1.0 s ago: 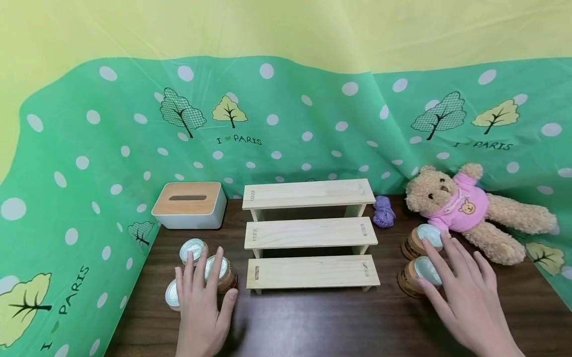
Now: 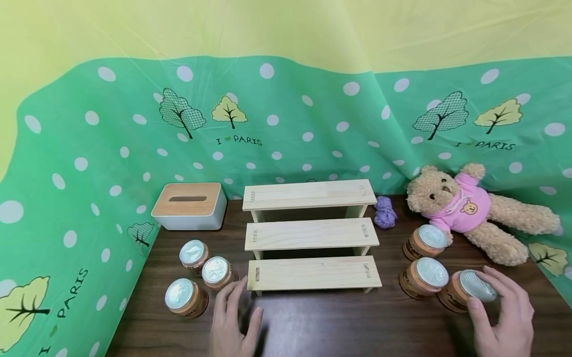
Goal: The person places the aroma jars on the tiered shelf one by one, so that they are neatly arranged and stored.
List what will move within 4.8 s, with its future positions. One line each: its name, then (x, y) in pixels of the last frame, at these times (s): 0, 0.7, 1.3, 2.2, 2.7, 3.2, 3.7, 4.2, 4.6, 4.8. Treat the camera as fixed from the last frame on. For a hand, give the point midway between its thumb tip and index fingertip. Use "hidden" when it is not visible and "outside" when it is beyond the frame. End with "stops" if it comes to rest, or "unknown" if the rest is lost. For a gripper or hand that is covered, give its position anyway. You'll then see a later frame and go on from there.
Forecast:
orange aroma jar with silver lid: (467, 291) (467, 291) (466, 290) (482, 295) (499, 292) (466, 275) (428, 256) (386, 243) (367, 231) (349, 224)
right hand: (492, 282) (485, 289) (481, 293) (501, 292) (519, 288) unknown

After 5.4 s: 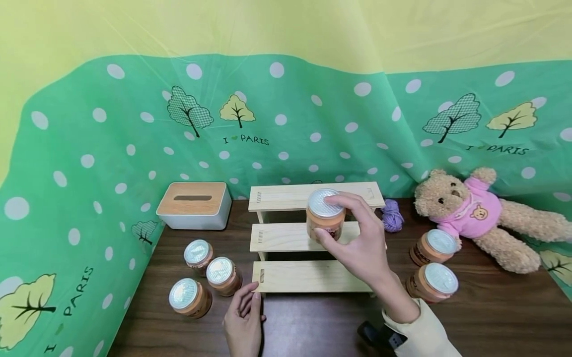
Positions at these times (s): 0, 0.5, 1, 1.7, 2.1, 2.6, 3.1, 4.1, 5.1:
orange aroma jar with silver lid: (325, 216) (308, 201) (296, 188) (282, 183) (276, 182) stops
right hand: (331, 215) (314, 199) (303, 185) (286, 180) (279, 178) (278, 177) (279, 177) (304, 199) (331, 243)

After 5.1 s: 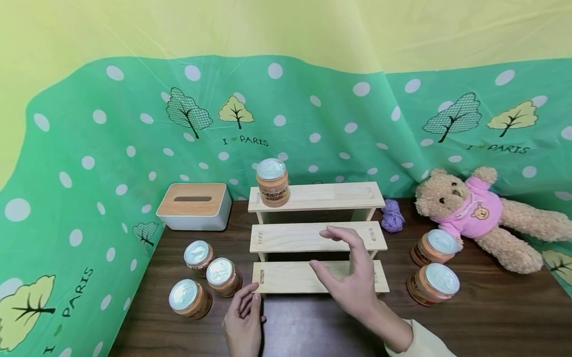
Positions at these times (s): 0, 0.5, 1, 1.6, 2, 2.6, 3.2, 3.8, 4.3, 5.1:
right hand: (330, 244) (352, 267) (380, 284) (414, 288) (434, 287) (449, 283) (450, 284) (447, 285) (450, 285) (450, 281)

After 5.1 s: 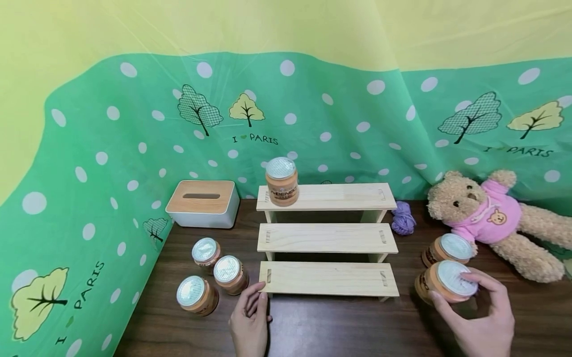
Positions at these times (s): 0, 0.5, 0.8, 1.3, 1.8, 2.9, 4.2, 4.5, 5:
orange aroma jar with silver lid: (446, 284) (449, 273) (446, 262) (437, 242) (423, 228) (396, 196) (380, 183) stops
right hand: (464, 287) (466, 271) (461, 260) (449, 239) (435, 224) (408, 188) (391, 176) stops

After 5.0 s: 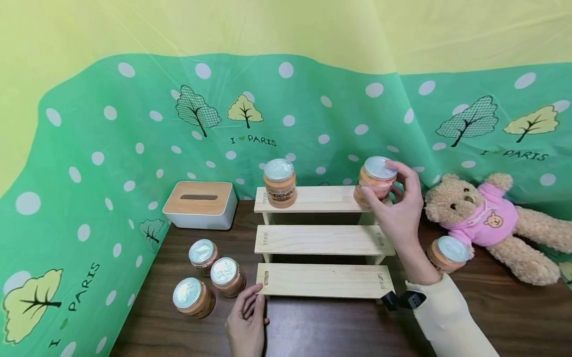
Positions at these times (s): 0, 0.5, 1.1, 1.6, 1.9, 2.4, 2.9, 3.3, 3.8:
right hand: (386, 176) (386, 176) (394, 175) (405, 181) (414, 189) (429, 209) (442, 229) (459, 241) (477, 247)

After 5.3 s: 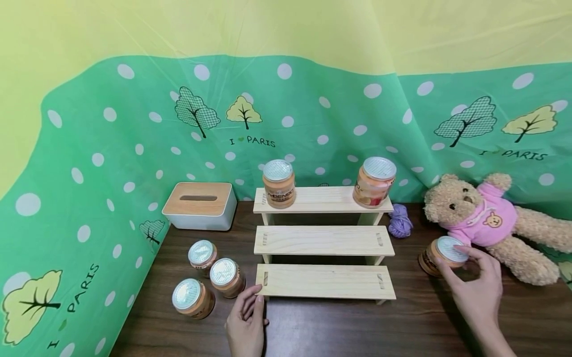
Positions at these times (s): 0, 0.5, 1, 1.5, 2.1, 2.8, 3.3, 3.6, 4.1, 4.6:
orange aroma jar with silver lid: (443, 256) (443, 256) (444, 256) (445, 258) (445, 255) (442, 249) (430, 246) (422, 242) (403, 238) (383, 234)
right hand: (461, 255) (460, 254) (461, 254) (462, 255) (462, 254) (458, 249) (449, 243) (440, 240) (419, 236) (396, 232)

